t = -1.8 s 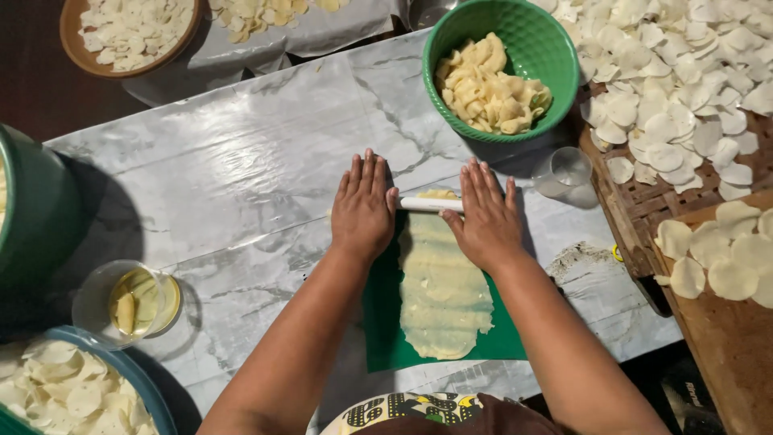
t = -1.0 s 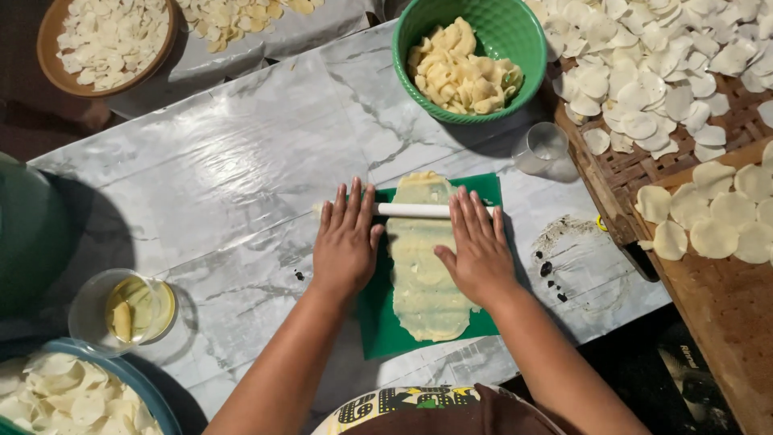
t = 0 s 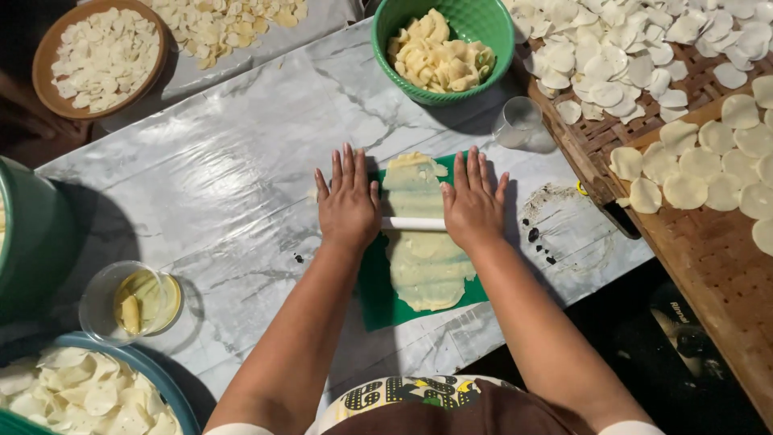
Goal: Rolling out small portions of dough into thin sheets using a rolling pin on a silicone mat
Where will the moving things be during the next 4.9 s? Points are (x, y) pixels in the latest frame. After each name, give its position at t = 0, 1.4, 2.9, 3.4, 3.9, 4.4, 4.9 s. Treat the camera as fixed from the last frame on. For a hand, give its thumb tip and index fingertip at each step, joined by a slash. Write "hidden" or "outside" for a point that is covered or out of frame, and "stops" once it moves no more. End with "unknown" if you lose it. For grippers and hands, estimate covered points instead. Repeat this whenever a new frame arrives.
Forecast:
white rolling pin: (413, 224) (454, 251) hidden (521, 201) stops
small elongated dough piece: hidden hidden hidden (474, 52) (490, 23) (503, 85) (461, 196)
left hand: (377, 184)/(360, 151) (343, 252)/(336, 227) (358, 223)/(350, 199) (354, 221)/(349, 197) (353, 220)/(347, 197) stops
right hand: (443, 185)/(458, 156) (498, 288)/(499, 258) (467, 80)/(476, 68) (473, 41)/(483, 55) (490, 35)/(497, 27) (497, 117)/(504, 106) (462, 198)/(475, 189)

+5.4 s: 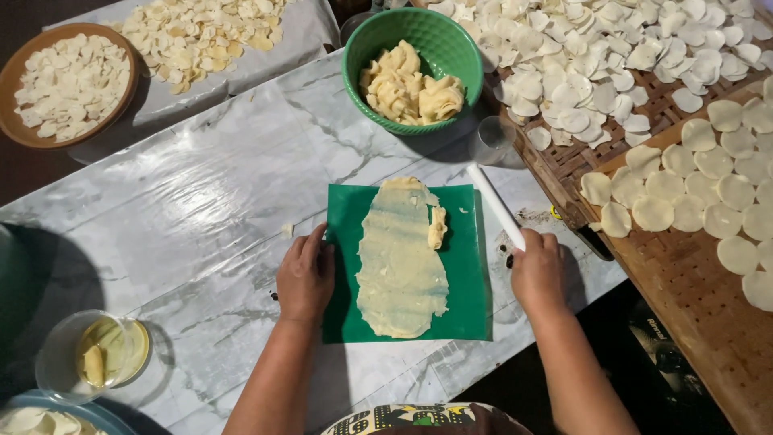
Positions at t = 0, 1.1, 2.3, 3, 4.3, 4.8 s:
white rolling pin: (510, 230) (449, 220) (444, 210) (458, 213) (469, 259) (485, 267)
left hand: (330, 249)/(324, 227) (401, 210)/(393, 172) (405, 202)/(387, 168) (409, 201)/(389, 168) (417, 225)/(400, 191) (420, 229)/(408, 187)
right hand: (519, 253)/(523, 235) (452, 239)/(449, 209) (452, 227)/(464, 189) (464, 231)/(455, 212) (468, 260)/(468, 229) (485, 266)/(473, 247)

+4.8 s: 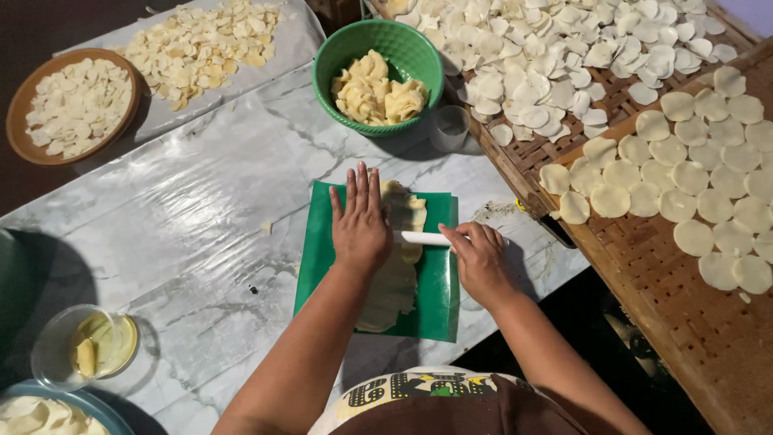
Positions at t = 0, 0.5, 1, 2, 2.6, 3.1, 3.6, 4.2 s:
white rolling pin: (435, 239) (424, 223) (425, 226) (420, 248) (433, 230) (422, 231) stops
left hand: (387, 212)/(373, 171) (388, 203)/(367, 166) (385, 198)/(366, 165) (375, 233)/(358, 190) (367, 248)/(362, 218) unknown
right hand: (453, 248)/(440, 229) (439, 230)/(437, 208) (441, 235)/(435, 213) (453, 258)/(456, 237) (461, 213)/(468, 204) (440, 215)/(448, 190) (437, 234)/(450, 199) (439, 230)/(456, 198)

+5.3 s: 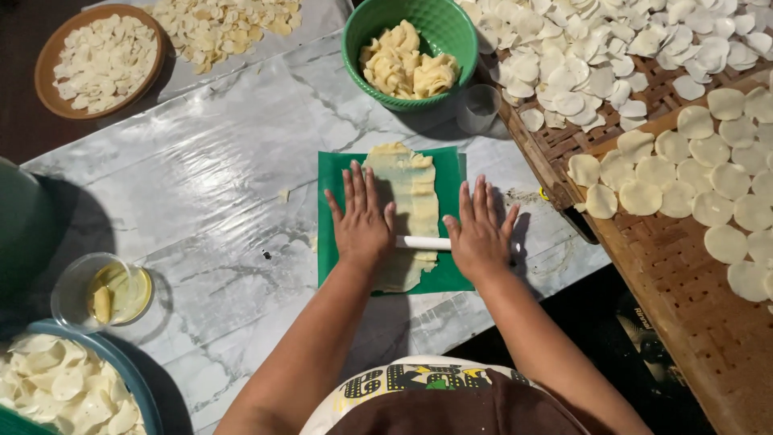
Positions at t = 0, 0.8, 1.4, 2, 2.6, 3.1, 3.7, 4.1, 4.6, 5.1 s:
white rolling pin: (437, 244) (444, 286) (423, 235) (412, 215) (410, 190) (415, 173) (411, 207) (411, 204) stops
left hand: (393, 207)/(367, 172) (400, 262)/(384, 224) (388, 219)/(375, 184) (353, 246)/(316, 218) (355, 235)/(334, 202) (380, 159)/(361, 130) (358, 273)/(330, 242) (358, 273)/(330, 242) (351, 271)/(325, 240) (382, 191)/(366, 161)
right hand: (447, 221)/(464, 188) (456, 284)/(462, 246) (448, 240)/(439, 216) (387, 236)/(385, 196) (428, 187)/(432, 154) (428, 180)/(437, 146) (376, 201)/(373, 172) (381, 204)/(380, 165) (392, 208)/(396, 167) (425, 193)/(437, 157)

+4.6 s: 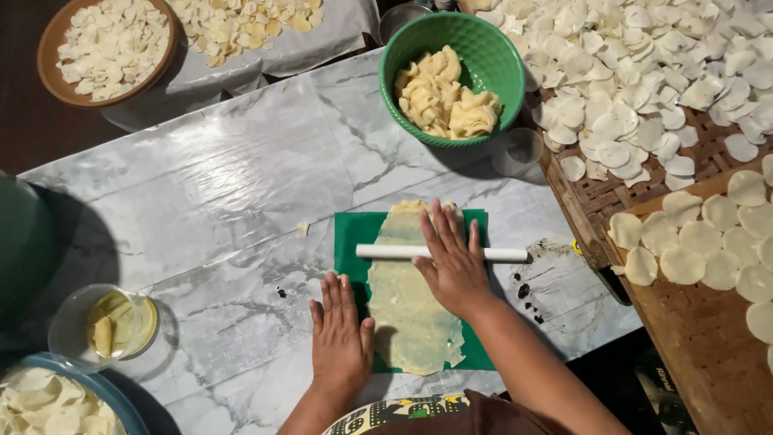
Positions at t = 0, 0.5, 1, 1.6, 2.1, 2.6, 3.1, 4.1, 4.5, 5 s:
white rolling pin: (442, 253) (443, 241) (446, 216) (444, 220) (440, 234) (440, 259) (447, 293) (479, 360) (563, 283) (557, 221)
green silicone mat: (413, 291) (413, 291) (413, 291) (413, 291) (413, 291) (413, 291) (413, 291) (413, 291) (432, 291) (435, 262)
thin dough sheet: (414, 288) (414, 288) (414, 288) (414, 288) (414, 288) (414, 288) (414, 288) (414, 288) (430, 283) (434, 256)
left hand: (370, 320)/(343, 282) (408, 232)/(392, 196) (401, 201)/(382, 167) (397, 212)/(380, 176) (396, 214)/(379, 179) (394, 225)/(378, 186) (398, 237)/(380, 197) (369, 310)/(347, 275) (358, 245)/(344, 208) (361, 221)/(347, 189)
right hand: (419, 255)/(427, 211) (454, 238)/(471, 202) (469, 243)/(463, 220) (451, 243)/(471, 201) (445, 249)/(467, 205) (453, 242)/(473, 205) (463, 244)/(482, 210) (506, 353)/(503, 328) (554, 306)/(581, 282) (517, 132)/(514, 115)

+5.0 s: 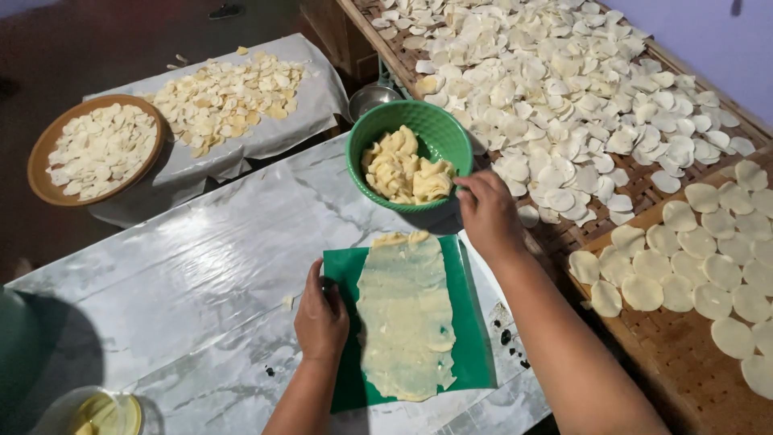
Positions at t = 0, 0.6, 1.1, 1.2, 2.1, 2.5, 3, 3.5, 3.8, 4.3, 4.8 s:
white rolling pin: (495, 284) (495, 284) (495, 284) (495, 284) (495, 284) (495, 284) (495, 284) (503, 326) (461, 345) (456, 324) (469, 326)
small dough lump: hidden hidden hidden (433, 181) (454, 290) (451, 297) (446, 298) (438, 301) stops
left hand: (333, 290)/(317, 261) (332, 297)/(318, 268) (329, 297)/(316, 268) (329, 296)/(315, 267) (327, 294)/(311, 266) (328, 293)/(315, 267) (327, 294)/(317, 268) (316, 296)/(309, 268) (338, 282)/(317, 251) (413, 272)/(402, 237) (411, 279)/(399, 243)
right hand: (463, 194)/(457, 180) (426, 194)/(431, 184) (436, 181)/(439, 174) (426, 200)/(438, 178) (466, 303)/(469, 291) (463, 302)/(452, 283) (449, 298)/(455, 290) (509, 320)/(516, 301) (474, 321)/(466, 302) (472, 312)/(459, 292) (469, 301)/(478, 268)

